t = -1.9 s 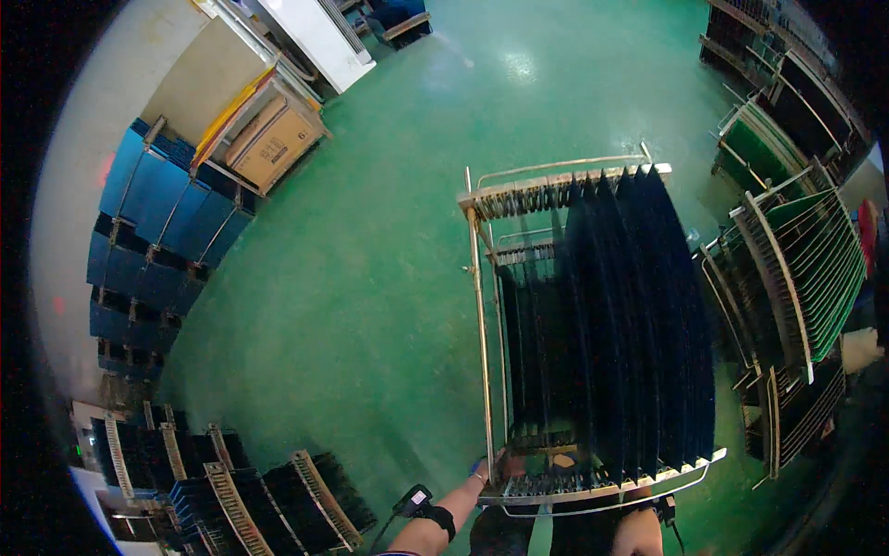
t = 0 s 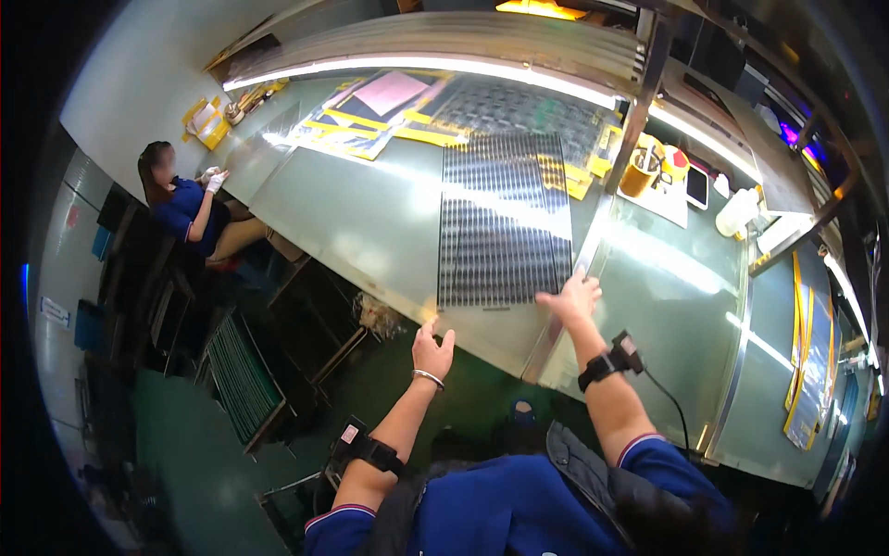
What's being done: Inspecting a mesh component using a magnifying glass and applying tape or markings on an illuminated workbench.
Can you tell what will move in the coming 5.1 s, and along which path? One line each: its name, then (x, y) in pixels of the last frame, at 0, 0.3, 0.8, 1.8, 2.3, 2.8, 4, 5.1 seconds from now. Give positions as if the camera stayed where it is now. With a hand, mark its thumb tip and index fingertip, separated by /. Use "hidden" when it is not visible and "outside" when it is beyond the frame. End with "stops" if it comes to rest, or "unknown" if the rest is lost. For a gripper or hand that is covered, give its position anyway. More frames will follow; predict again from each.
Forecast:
black mesh-patterned film sheets: (504, 220) (511, 224) (552, 243) (529, 214) (461, 230) (491, 201) (479, 223) (468, 220)
small yellow tape roll: hidden hidden hidden hidden hidden hidden (578, 281) (539, 291)
left hand: (458, 332)/(443, 318) (463, 295)/(449, 291) (506, 300)/(499, 289) (539, 296)/(530, 295) (438, 305)/(435, 299) (437, 281)/(438, 280) (447, 296)/(409, 280) (428, 288)/(414, 284)
right hand: (544, 299)/(587, 267) (561, 306)/(599, 283) (600, 303)/(627, 288) (561, 256)/(573, 242) (546, 279)/(555, 282) (552, 260)/(556, 258) (574, 295)/(573, 284) (532, 306)/(538, 286)

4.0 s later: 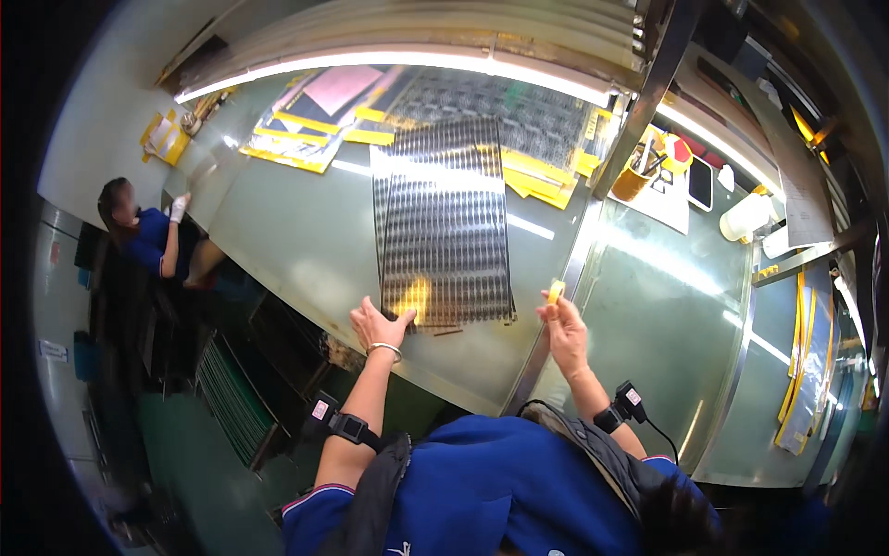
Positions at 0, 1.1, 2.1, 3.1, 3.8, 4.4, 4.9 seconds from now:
black mesh-patterned film sheets: (442, 222) (427, 222) (432, 227) (422, 251) stops
small yellow tape roll: (556, 292) (511, 305) (491, 347) (459, 345) (425, 364) (407, 372) (420, 361)
left hand: (409, 312)/(367, 298) (388, 305)/(374, 300) (411, 315)/(409, 292) (433, 348)/(429, 320) (422, 377)/(422, 362) (395, 368)/(399, 363) (386, 344)/(392, 337)
right hand: (551, 309)/(549, 295) (504, 321)/(509, 300) (480, 353)/(488, 347) (459, 361)/(456, 349) (440, 358)/(428, 357) (414, 376)/(409, 371) (416, 376)/(423, 366)

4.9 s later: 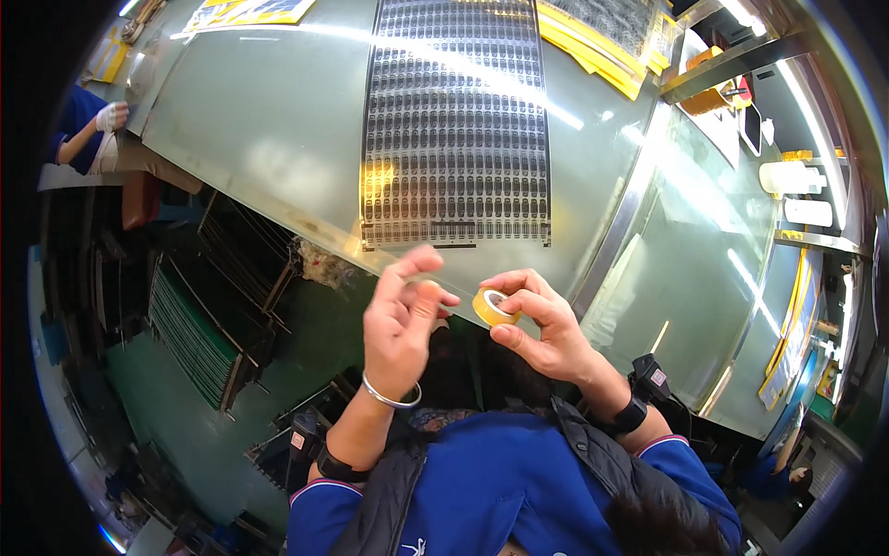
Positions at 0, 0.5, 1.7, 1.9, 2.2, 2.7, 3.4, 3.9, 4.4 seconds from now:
small yellow tape roll: (496, 307) (516, 293) (524, 285) (519, 291) (506, 294) (591, 255) (589, 256) (588, 250) (584, 250)
left hand: (436, 282)/(442, 266) (438, 266)/(430, 238) (491, 269)/(495, 251) (504, 290)/(505, 273) (482, 285)/(482, 284) (356, 255)/(356, 255) (373, 246)/(368, 247) (381, 240)/(376, 241) (378, 241)/(373, 241)
right hand: (492, 335)/(499, 316) (511, 319)/(512, 306) (528, 304)/(521, 297) (522, 309)/(514, 305) (505, 316)/(506, 304) (569, 251)/(584, 260) (567, 247)/(585, 258) (569, 240)/(586, 249) (565, 241)/(582, 249)

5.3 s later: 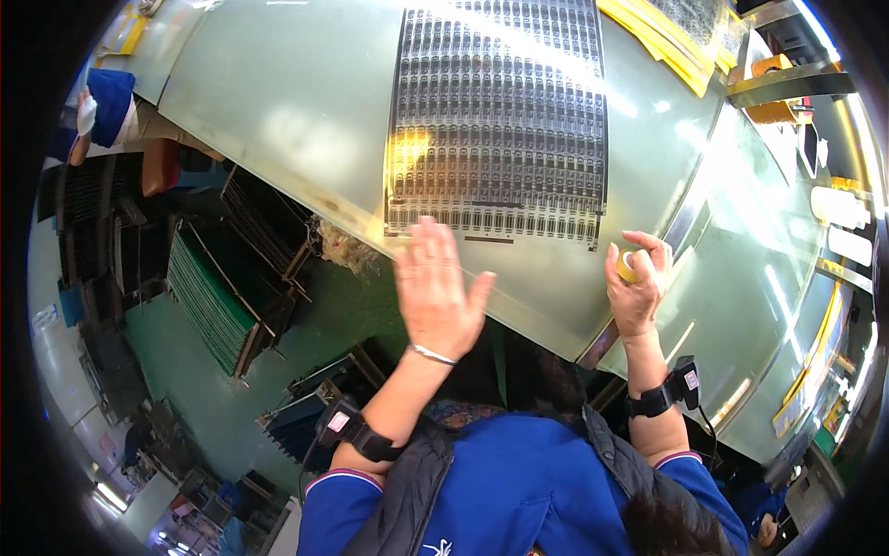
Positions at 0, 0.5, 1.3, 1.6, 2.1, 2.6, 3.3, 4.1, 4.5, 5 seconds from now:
small yellow tape roll: (631, 267) (646, 260) (655, 263) (657, 266) (655, 294) (645, 283) (645, 220) (647, 209) stops
left hand: (486, 272)/(441, 225) (583, 236)/(577, 210) (619, 227)/(604, 230) (620, 229)/(606, 232) (624, 227)/(610, 232) (603, 276)/(594, 260) (394, 192)/(388, 194) (411, 184)/(403, 185) (413, 183)/(404, 186) (418, 186)/(408, 181)
right hand: (616, 251)/(631, 269) (628, 250)/(645, 262) (641, 250)/(657, 264) (644, 253)/(657, 264) (650, 299)/(655, 294) (615, 280)/(639, 298) (618, 207)/(639, 223) (626, 199)/(645, 213) stops

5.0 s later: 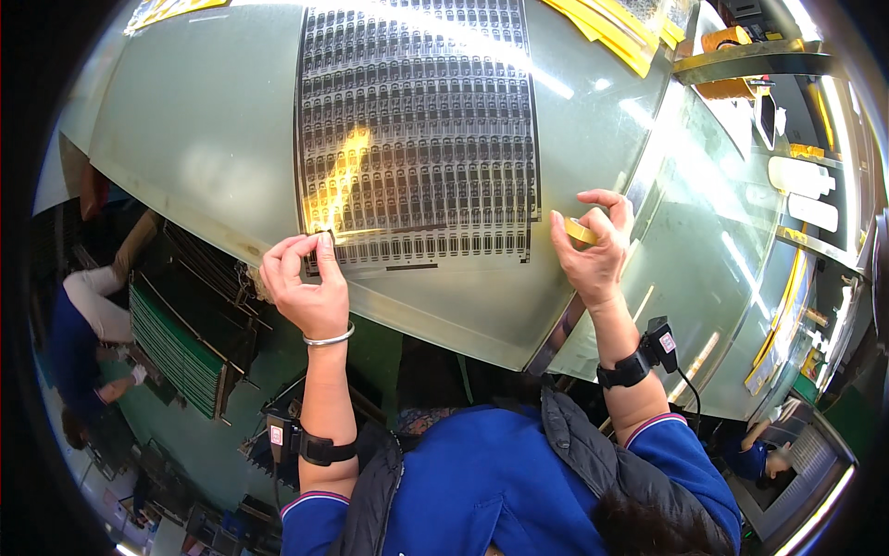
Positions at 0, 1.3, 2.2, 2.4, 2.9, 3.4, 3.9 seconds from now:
black mesh-patterned film sheets: (417, 125) (417, 125) (414, 61) (396, 49) (379, 41) stops
small yellow tape roll: (581, 232) (562, 237) (554, 268) (654, 174) (680, 171) (702, 169) (721, 168)
left hand: (327, 239)/(315, 237) (534, 211)/(522, 197) (574, 206)/(555, 201) (587, 237)/(580, 210) (636, 297)/(637, 213) unknown
right hand: (560, 219)/(581, 233) (577, 228)/(599, 241) (618, 284)/(629, 281) (711, 211)/(722, 205) (802, 123)/(808, 121) (813, 105)/(815, 101) (817, 96)/(819, 89)

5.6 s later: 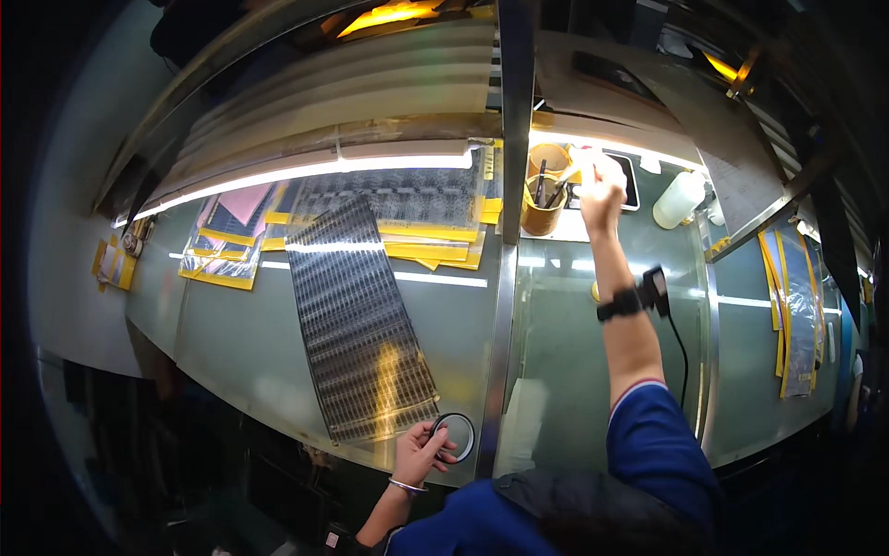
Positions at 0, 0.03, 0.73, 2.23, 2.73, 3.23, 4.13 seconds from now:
thin black tape roll: (450, 438) (449, 441) (435, 493) (359, 544) (357, 555) outside outside
slim craft knife: (571, 170) (576, 170) (522, 333) stops
left hand: (444, 433)/(447, 430) (442, 434)/(445, 431) (413, 484)/(428, 478) (341, 528)/(353, 532) (344, 542)/(345, 527) outside outside/(321, 544)
right hand: (583, 172)/(581, 169) (595, 179)/(591, 173) (521, 425)/(511, 409) outside/(349, 551) outside outside outside

